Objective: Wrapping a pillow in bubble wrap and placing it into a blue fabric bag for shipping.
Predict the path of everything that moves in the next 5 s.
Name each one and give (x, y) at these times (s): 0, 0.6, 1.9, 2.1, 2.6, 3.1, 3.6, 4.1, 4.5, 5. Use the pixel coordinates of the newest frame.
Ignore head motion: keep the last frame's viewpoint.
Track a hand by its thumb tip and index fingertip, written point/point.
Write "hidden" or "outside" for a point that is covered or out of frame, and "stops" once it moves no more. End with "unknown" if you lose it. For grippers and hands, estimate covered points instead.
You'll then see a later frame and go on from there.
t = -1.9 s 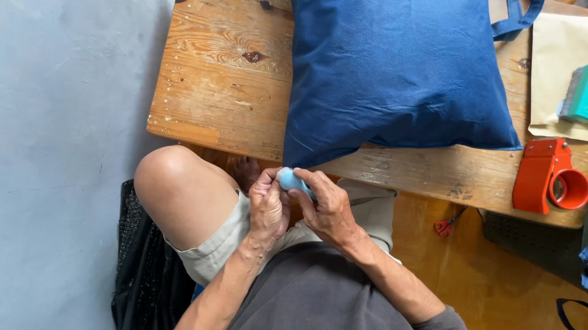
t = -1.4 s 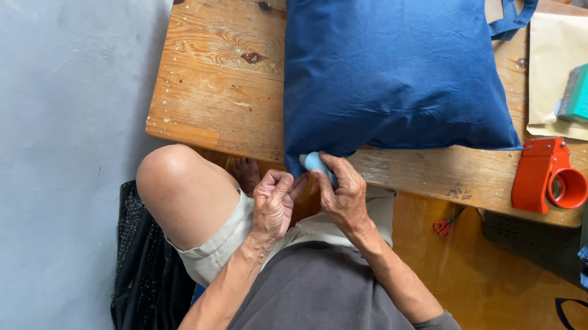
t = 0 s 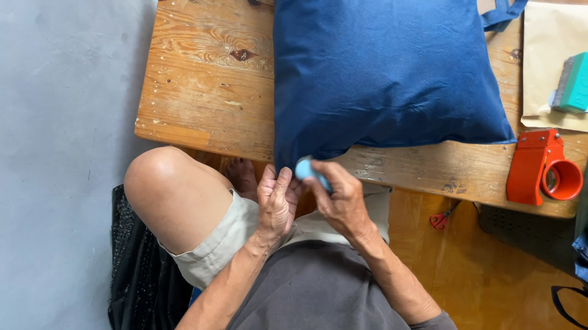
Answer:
pillow in blue fabric bag: (381, 53) (383, 58) (396, 54) (386, 54) (386, 57) (389, 56) (382, 57) (383, 57) (380, 59) (379, 61)
small light blue brush: (311, 173) (312, 207) (332, 176) (354, 159) (350, 161) (341, 184) (344, 168) (378, 163) (388, 160) (402, 165)
left hand: (285, 172)/(285, 178) (290, 181)/(288, 178) (321, 150)/(336, 161) (310, 158)/(332, 155) (310, 163)/(325, 158) (318, 154)/(335, 168) (324, 157)/(340, 156) (342, 154)/(357, 158) (343, 150)/(366, 154) (347, 146)/(368, 149)
right hand: (305, 178)/(309, 166) (319, 210)/(311, 198) (326, 182)/(335, 166) (347, 163)/(359, 152) (344, 164)/(351, 156) (337, 190)/(340, 176) (336, 172)/(344, 161) (369, 168)/(384, 156) (381, 161)/(390, 154) (396, 167)/(410, 156)

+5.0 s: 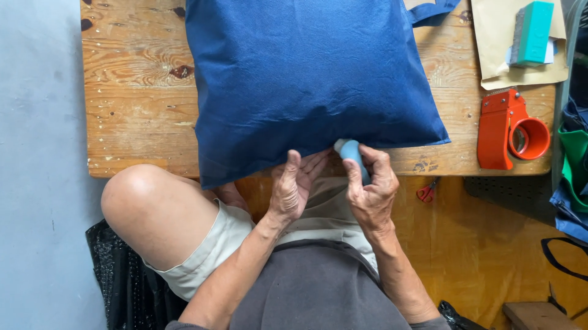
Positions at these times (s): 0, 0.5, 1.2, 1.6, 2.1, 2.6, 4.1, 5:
pillow in blue fabric bag: (303, 60) (303, 60) (304, 60) (300, 64) (300, 63) (299, 58) (291, 46) (289, 37)
small light blue brush: (352, 156) (330, 160) (301, 170) (288, 184) (272, 194) (345, 154) (406, 167) (410, 164)
left hand: (293, 148)/(316, 147) (305, 150)/(326, 161) (263, 157)/(281, 164) (263, 163)/(280, 171) (236, 159)/(259, 172) (311, 143)/(321, 153) (336, 145)/(357, 150) (368, 148)/(386, 149)
right hand: (346, 159)/(357, 146) (324, 163)/(331, 153) (294, 175)/(295, 166) (288, 189)/(287, 181) (270, 199)/(267, 185) (342, 161)/(349, 147) (404, 163)/(413, 157) (403, 167)/(416, 157)

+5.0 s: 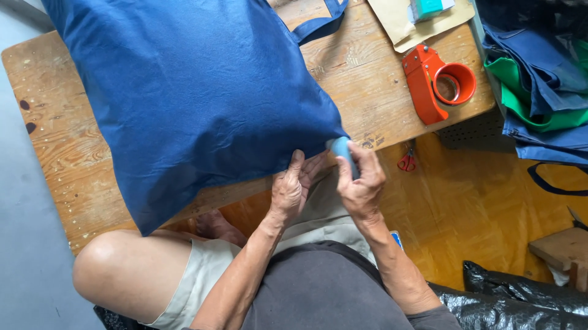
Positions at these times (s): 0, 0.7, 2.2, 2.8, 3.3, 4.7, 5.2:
pillow in blue fabric bag: (188, 78) (183, 74) (179, 52) (179, 52) (179, 52) (107, 91) (136, 106)
small light blue brush: (344, 152) (376, 139) (424, 61) (432, 30) (412, 18) (417, 16) (417, 16)
left hand: (299, 150)/(318, 145) (327, 146)/(341, 139) (300, 196)/(295, 173) (258, 204)/(256, 185) (162, 187)/(155, 179) (271, 207)/(278, 190) (155, 221)/(144, 198)
right hand: (338, 157)/(347, 143) (371, 143)/(382, 131) (434, 77)/(440, 53) (438, 46)/(443, 26) (418, 24)/(422, 18) (77, 234)/(52, 221) (265, 183)/(262, 182)

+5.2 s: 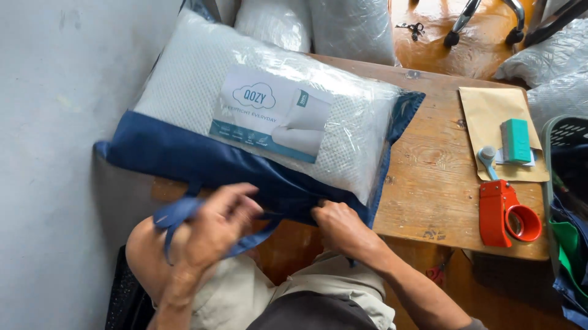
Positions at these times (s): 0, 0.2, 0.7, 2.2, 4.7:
pillow in blue fabric bag: (266, 124) (265, 128) (307, 117) (309, 108) (309, 108)
black bubble wrap sheet: (129, 293) (129, 293) (129, 293) (129, 293) outside
left hand: (254, 209)/(254, 188) (179, 164)/(134, 148) (226, 175)/(231, 174) (301, 169)/(293, 125) outside
right hand: (329, 225)/(326, 223) (357, 222)/(353, 222) (445, 103)/(444, 89) (299, 88)/(323, 60) unknown

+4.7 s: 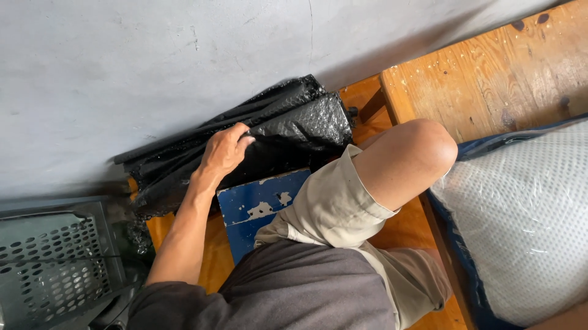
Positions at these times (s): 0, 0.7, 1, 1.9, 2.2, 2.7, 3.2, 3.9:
black bubble wrap sheet: (257, 142) (290, 106) (327, 89) outside outside outside outside outside
left hand: (251, 142)/(250, 137) (233, 90)/(231, 81) (257, 62)/(255, 43) outside outside outside outside/(583, 204) (547, 165)/(538, 167)

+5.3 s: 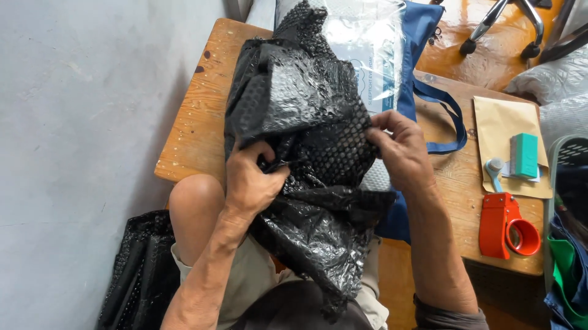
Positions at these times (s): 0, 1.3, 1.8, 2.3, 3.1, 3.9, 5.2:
black bubble wrap sheet: (308, 156) (575, 85) (443, 47) (447, 60) (338, 94) (340, 76) (341, 77)
right hand: (370, 130)/(367, 123) outside (396, 90)/(391, 91) (368, 106)/(369, 110) (475, 59)/(472, 64) (516, 12)/(490, 16) outside

